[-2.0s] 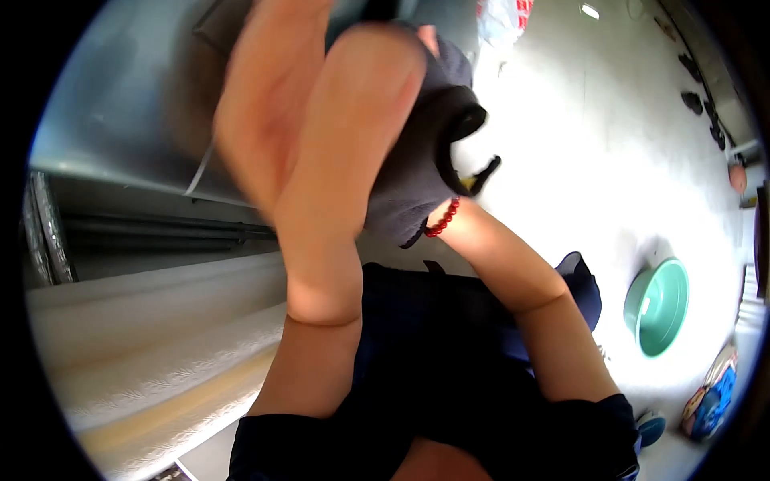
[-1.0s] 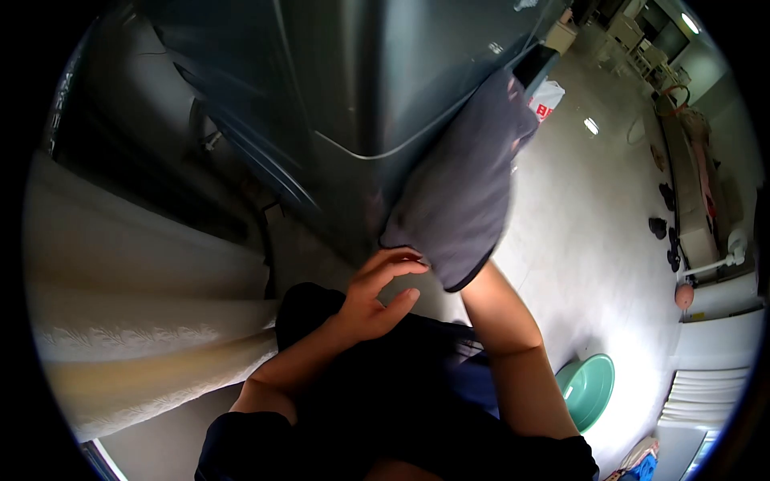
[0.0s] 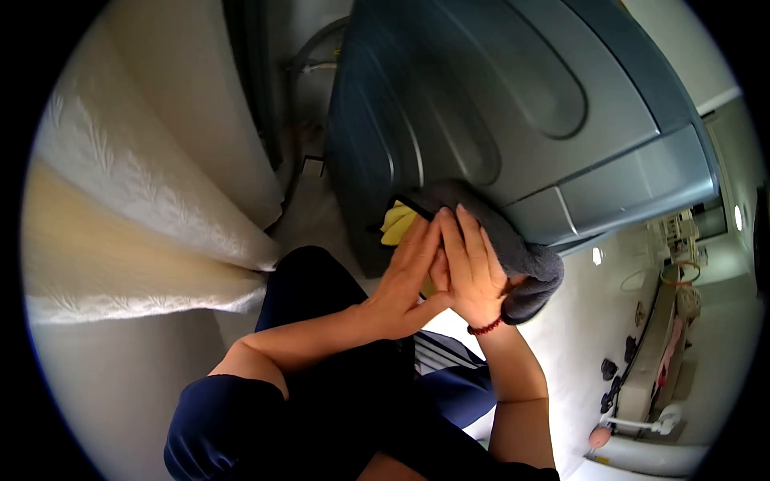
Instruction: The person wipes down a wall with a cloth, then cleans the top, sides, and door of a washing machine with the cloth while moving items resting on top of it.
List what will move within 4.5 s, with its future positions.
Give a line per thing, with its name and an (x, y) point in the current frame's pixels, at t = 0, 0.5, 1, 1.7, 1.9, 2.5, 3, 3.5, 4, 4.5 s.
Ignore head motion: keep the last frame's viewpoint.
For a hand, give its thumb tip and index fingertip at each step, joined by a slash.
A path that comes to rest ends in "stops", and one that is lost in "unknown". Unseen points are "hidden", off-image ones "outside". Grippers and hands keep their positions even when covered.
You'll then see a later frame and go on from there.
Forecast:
gray and yellow cloth: (481, 240) (457, 214) (490, 113) (458, 86) (388, 38) (475, 195) (420, 169) (388, 179) (393, 221) (371, 253)
left hand: (449, 295)/(432, 218) (483, 265)/(447, 166) (516, 97)/(490, 30) (453, 59)/(439, 24) (403, 38)/(387, 17) (472, 134)/(461, 93) (449, 135)/(442, 99) (410, 165)/(400, 142) (419, 193)/(412, 168) (395, 245)/(391, 233)
right hand: (448, 250)/(440, 219) (492, 309)/(479, 287) (559, 334)/(571, 279) (530, 230)/(554, 191) (534, 229)/(558, 190) (507, 310)/(567, 201) (531, 273)/(582, 191) (528, 263)/(586, 182) (544, 257)/(599, 187) (544, 247)/(583, 183)

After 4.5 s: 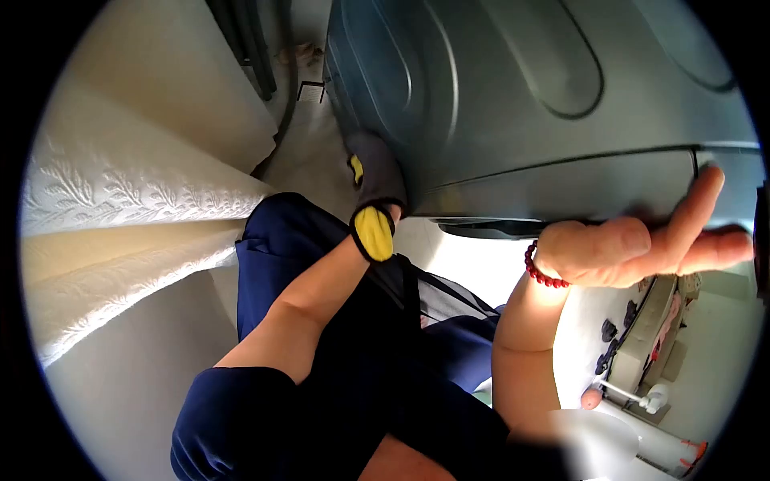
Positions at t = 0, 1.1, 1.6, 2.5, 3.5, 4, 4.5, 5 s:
gray and yellow cloth: (375, 192) (409, 218) (462, 231) (456, 295) (471, 346) (489, 282) (538, 252) (575, 211)
round washing machine door: (493, 230) (493, 230) (623, 190) (597, 270) (562, 181) (560, 161) stops
left hand: (404, 184)/(399, 169) (444, 225)/(445, 212) (476, 232)/(482, 208) (461, 308)/(478, 291) (478, 376)/(490, 333) (494, 303)/(504, 264) (511, 260)/(520, 226) (522, 266)/(553, 234)
right hand: (657, 251)/(710, 166) (688, 222)/(695, 203) (693, 196)/(684, 176) (678, 335)/(674, 311) (657, 205)/(655, 191) (532, 258)/(531, 223) (540, 283)/(569, 241) (544, 220)/(581, 208)

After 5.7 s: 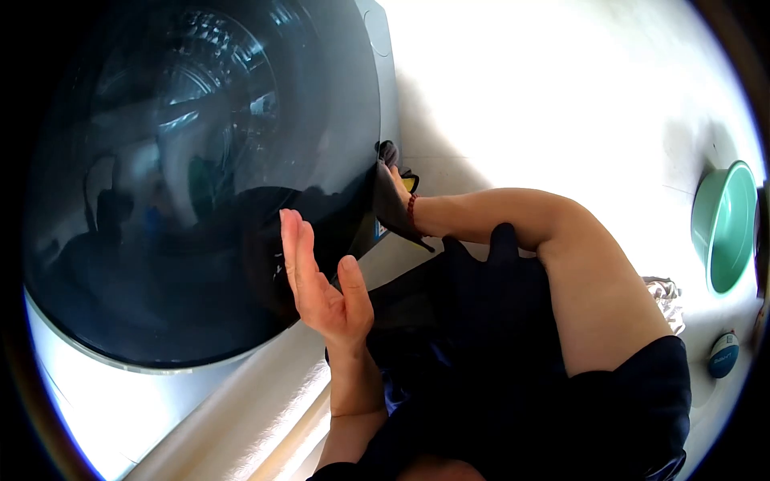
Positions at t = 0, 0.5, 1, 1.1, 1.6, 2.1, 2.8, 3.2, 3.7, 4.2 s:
gray and yellow cloth: (392, 195) (376, 22) (401, 141) (394, 100) (397, 194) (299, 175) (197, 221) (329, 57) (330, 279) (345, 252)
left hand: (341, 254)/(297, 219) (381, 190)/(337, 152) (381, 188)/(336, 148) (382, 190)/(337, 147) (383, 188)/(352, 149) (394, 253)/(382, 233) (401, 248)/(387, 218) (393, 257)/(374, 221) (389, 252)/(386, 234) (378, 266)/(383, 238)
right hand: (379, 150)/(373, 156) outside/(346, 9) (386, 94)/(385, 93) (388, 61)/(373, 68) (384, 164)/(380, 175) (316, 245)/(275, 215) (236, 298)/(169, 293) (284, 20)/(293, 4) (331, 270)/(327, 247) (323, 240)/(329, 224)

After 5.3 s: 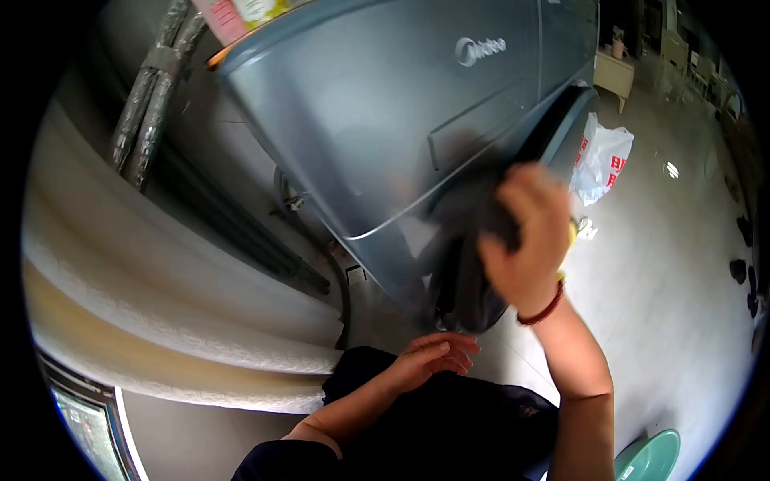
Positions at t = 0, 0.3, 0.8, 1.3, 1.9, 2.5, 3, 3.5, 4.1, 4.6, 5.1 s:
gray and yellow cloth: (491, 250) (386, 203) (413, 187) (348, 285) (363, 287) (372, 291) (305, 210) (290, 164) (254, 136) (243, 123) (259, 131)
left hand: (443, 344)/(467, 343) (400, 349)/(431, 341) (315, 331)/(312, 297) (400, 344)/(328, 268) (374, 284)/(329, 249) (365, 263)/(344, 253) (317, 196)/(275, 182) (301, 159)/(236, 126) (262, 121)/(216, 109) (233, 111)/(214, 95) (263, 123)/(233, 117)
right hand: (479, 227)/(488, 205) (377, 243)/(356, 230) (347, 253)/(312, 218) (405, 319)/(328, 276) (358, 259)/(338, 195) (350, 247)/(315, 193) (348, 255)/(319, 193) (377, 248)/(343, 199) (401, 242)/(351, 212) (388, 246)/(345, 214) (382, 246)/(345, 201)

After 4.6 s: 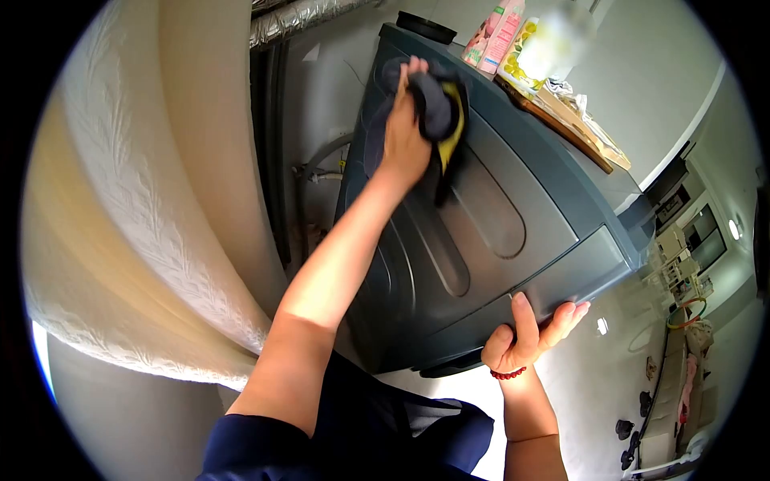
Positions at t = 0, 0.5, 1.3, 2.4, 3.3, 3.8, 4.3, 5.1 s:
gray and yellow cloth: (427, 120) (394, 117) hidden (382, 276) (545, 263) (588, 264) (627, 205) (627, 204)
pink refill pouch: (493, 36) (493, 36) (493, 36) (493, 36) (493, 36) (493, 36) (493, 36) (480, 10)
left hand: (432, 103)/(420, 65) (404, 115)/(382, 82) (433, 266)/(415, 229) (530, 261)/(503, 205) (661, 248)/(652, 191) (670, 239)/(663, 195) (678, 164)/(672, 140) outside
right hand: (510, 327)/(505, 294) (515, 328)/(520, 291) (513, 337)/(536, 313) (659, 238)/(635, 213) (668, 234)/(653, 209) (685, 229)/(672, 212) (659, 182)/(651, 162) (649, 189)/(642, 167)

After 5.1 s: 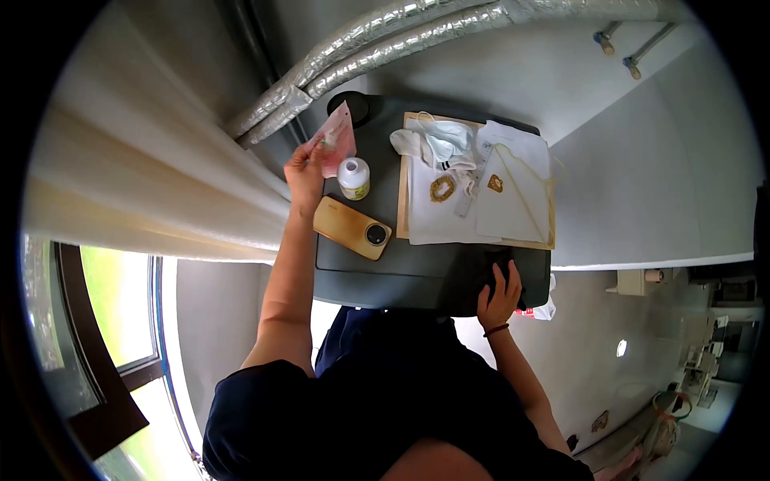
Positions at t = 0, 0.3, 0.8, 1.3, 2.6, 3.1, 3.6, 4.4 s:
gray and yellow cloth: (484, 277) (484, 277) (484, 277) (484, 277) (461, 266) (344, 158) (343, 169) (343, 169)
pink refill pouch: (334, 138) (374, 104) (483, 95) (478, 98) stops
white bottle with yellow label: (354, 179) (354, 179) (354, 179) hidden (333, 169) (271, 203) (281, 197) (297, 193)
round black lid: (349, 106) (349, 106) (349, 106) (349, 106) (349, 106) (349, 106) (349, 106) (378, 138)
left hand: (321, 145)/(323, 141) (352, 99)/(356, 92) (471, 78)/(474, 77) (461, 91)/(466, 83) (351, 176)/(325, 152) (289, 208)/(264, 188) (297, 205)/(273, 183) (313, 203)/(292, 178)
right hand: (489, 286)/(497, 266) (489, 286)/(498, 266) (492, 285)/(500, 265) (492, 285)/(500, 266) (471, 263)/(481, 255) (343, 178)/(341, 151) (339, 153)/(354, 137) (414, 117)/(361, 132)

